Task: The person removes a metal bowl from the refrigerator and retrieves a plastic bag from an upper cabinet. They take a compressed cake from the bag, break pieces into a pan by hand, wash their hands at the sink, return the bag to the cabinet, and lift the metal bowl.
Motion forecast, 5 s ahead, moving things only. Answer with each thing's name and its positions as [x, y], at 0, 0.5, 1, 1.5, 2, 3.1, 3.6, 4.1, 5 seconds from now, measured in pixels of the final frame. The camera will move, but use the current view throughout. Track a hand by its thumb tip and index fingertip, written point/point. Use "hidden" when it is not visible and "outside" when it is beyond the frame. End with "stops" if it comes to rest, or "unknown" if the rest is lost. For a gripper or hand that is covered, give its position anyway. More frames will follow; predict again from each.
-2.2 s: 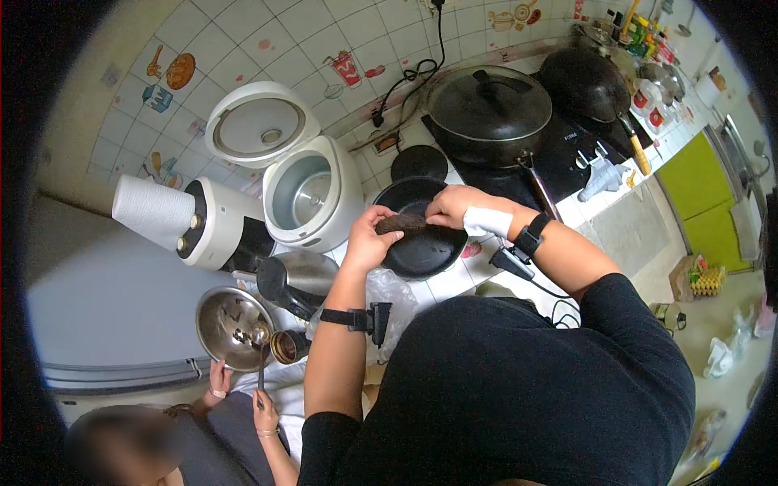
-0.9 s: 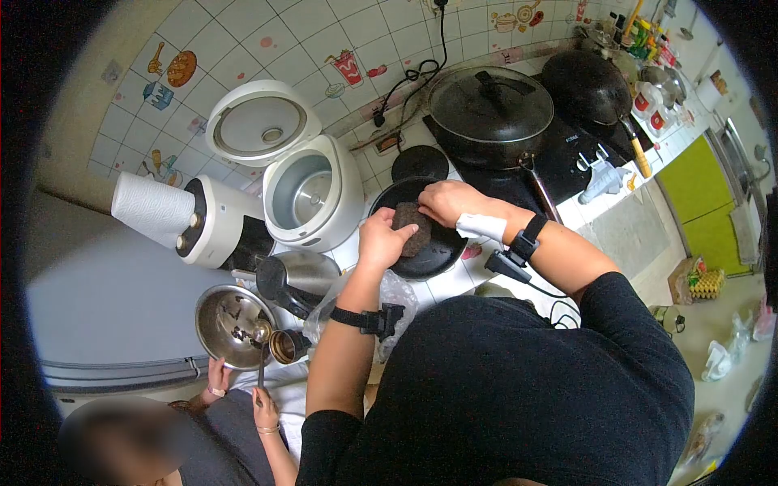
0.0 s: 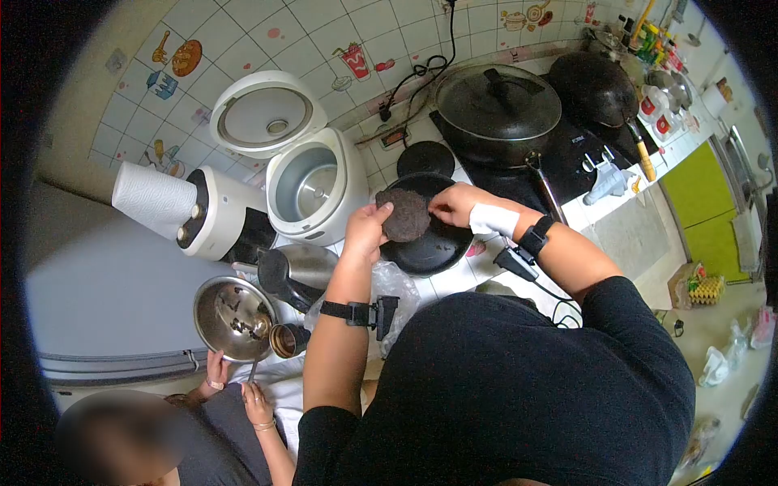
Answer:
dark compressed tea cake: [404, 215] [417, 212] [425, 213] [427, 215] [425, 214] [430, 200] [426, 202] [425, 197] [427, 205]
left hand: [390, 205]/[393, 206] [395, 201]/[404, 210] [407, 208]/[404, 195] [406, 207]/[402, 203] [399, 206]/[398, 205] [404, 216]/[404, 223] [403, 218]/[403, 224] [399, 207]/[403, 213] [395, 209]/[397, 209]
right hand: [439, 219]/[435, 210] [429, 228]/[419, 203] [429, 214]/[433, 206] [429, 212]/[435, 209] [426, 210]/[433, 207] [434, 192]/[441, 196] [430, 197]/[439, 199] [431, 198]/[436, 189] [435, 207]/[430, 185]

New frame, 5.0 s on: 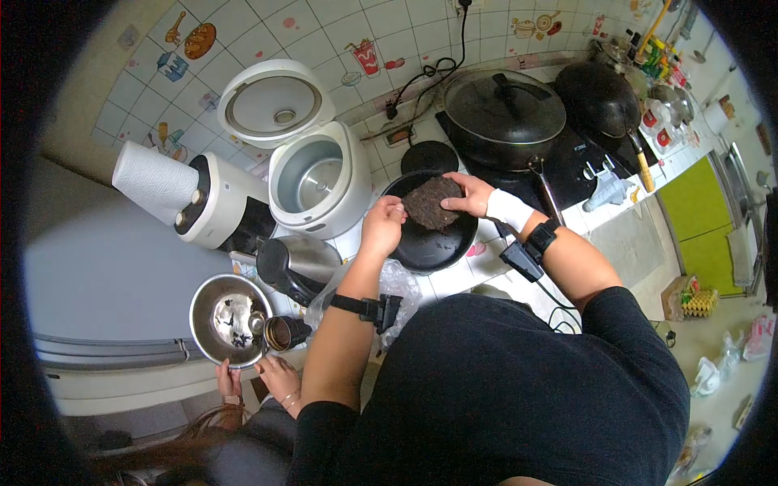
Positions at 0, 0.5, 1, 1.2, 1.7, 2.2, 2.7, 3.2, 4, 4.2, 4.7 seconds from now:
left hand: [401, 205]/[403, 205] [405, 207]/[400, 204] [402, 208]/[399, 209] [402, 209]/[398, 208] [405, 212]/[402, 214] [403, 211]/[397, 210] [410, 213]/[405, 212] [414, 213]/[409, 212] [411, 215]/[402, 213] [410, 216]/[401, 215] [415, 212]/[407, 210]

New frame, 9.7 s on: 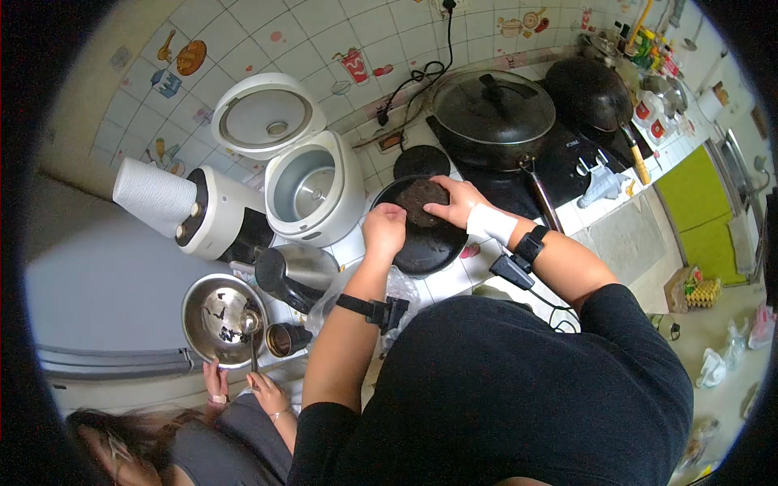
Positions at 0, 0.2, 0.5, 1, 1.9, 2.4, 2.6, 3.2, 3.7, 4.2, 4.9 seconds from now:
dark compressed tea cake: [422, 203] [424, 203] [422, 206] [422, 205] [427, 189] [420, 185] [421, 189] [420, 192] [419, 192] [422, 191] [427, 200]
left hand: [406, 212]/[399, 214] [407, 211]/[398, 211] [403, 213]/[392, 211] [396, 212]/[390, 210] [408, 203]/[406, 204] [395, 197]/[396, 198] [393, 197]/[394, 197] [398, 197]/[393, 191] [394, 200]/[395, 196] [397, 200]/[392, 192] [409, 214]/[407, 208]
right hand: [429, 208]/[433, 182] [428, 209]/[433, 182] [428, 211]/[431, 185] [430, 209]/[432, 183] [434, 188]/[433, 169] [425, 189]/[426, 163] [427, 194]/[426, 174] [428, 190]/[429, 176] [433, 185]/[426, 183] [429, 189]/[434, 177] [426, 186]/[435, 189]

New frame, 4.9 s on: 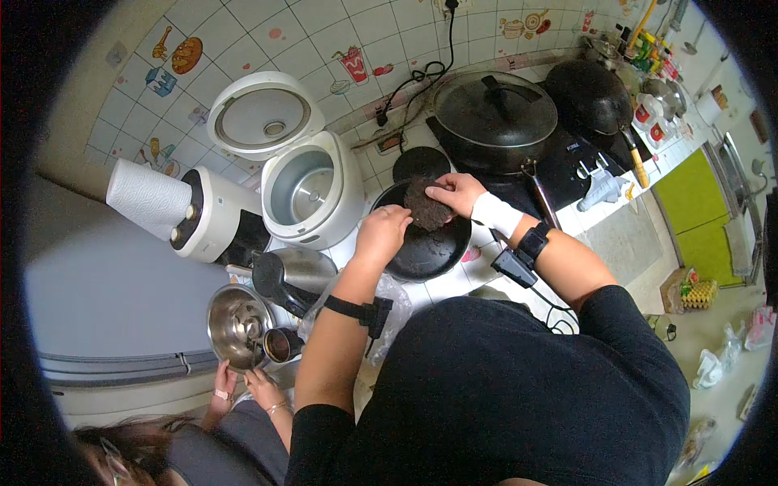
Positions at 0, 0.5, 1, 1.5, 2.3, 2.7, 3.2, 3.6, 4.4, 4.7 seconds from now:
dark compressed tea cake: [428, 204] [429, 209] [430, 211] [433, 202] [422, 201] [422, 206] [426, 208] [431, 215] [357, 347] [366, 322]
clear plastic bag: [387, 299] [387, 299] [387, 299] [387, 299] [387, 299] [387, 299] [387, 299] [387, 299] [348, 354] [346, 364]
left hand: [410, 219]/[408, 212] [413, 228]/[412, 219] [412, 231]/[409, 231] [401, 235]/[400, 233] [391, 227]/[389, 219] [401, 227]/[394, 225] [381, 230]/[381, 206] [318, 321]/[294, 298] [309, 349]/[307, 347] [302, 361]/[301, 349]
right hand: [427, 190]/[435, 192] [428, 195]/[438, 201] [430, 204]/[439, 191] [435, 200]/[439, 182] [435, 209]/[431, 191] [437, 213]/[432, 197] [444, 213]/[436, 197] [448, 215]/[437, 200] [374, 339]/[358, 336] [377, 323]/[360, 318]

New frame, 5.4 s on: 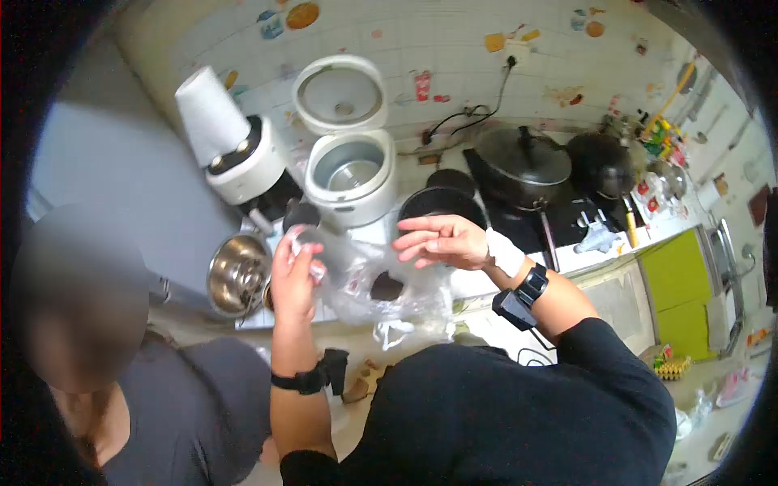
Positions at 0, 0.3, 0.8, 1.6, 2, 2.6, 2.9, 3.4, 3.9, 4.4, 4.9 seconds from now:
clear plastic bag: [382, 282] [390, 281] [394, 271] [396, 291] [396, 291] hidden hidden hidden hidden hidden hidden
left hand: [308, 245]/[303, 228] [311, 241]/[315, 223] [281, 220]/[329, 208] [285, 260]/[296, 258] [478, 347]/[477, 312] [688, 292]/[678, 298] [706, 258]/[699, 269] [729, 255]/[724, 265] [731, 238]/[728, 247] [723, 266]/[723, 272] [724, 270]/[724, 274]
right hand: [426, 246]/[399, 228] [441, 221]/[436, 220] [465, 251]/[449, 221] [499, 265]/[496, 242] [633, 261]/[603, 250] [713, 321]/[708, 305] [724, 313]/[718, 303] [741, 301]/[738, 299] [743, 274]/[742, 279] [726, 270]/[724, 272] [719, 270]/[717, 271]

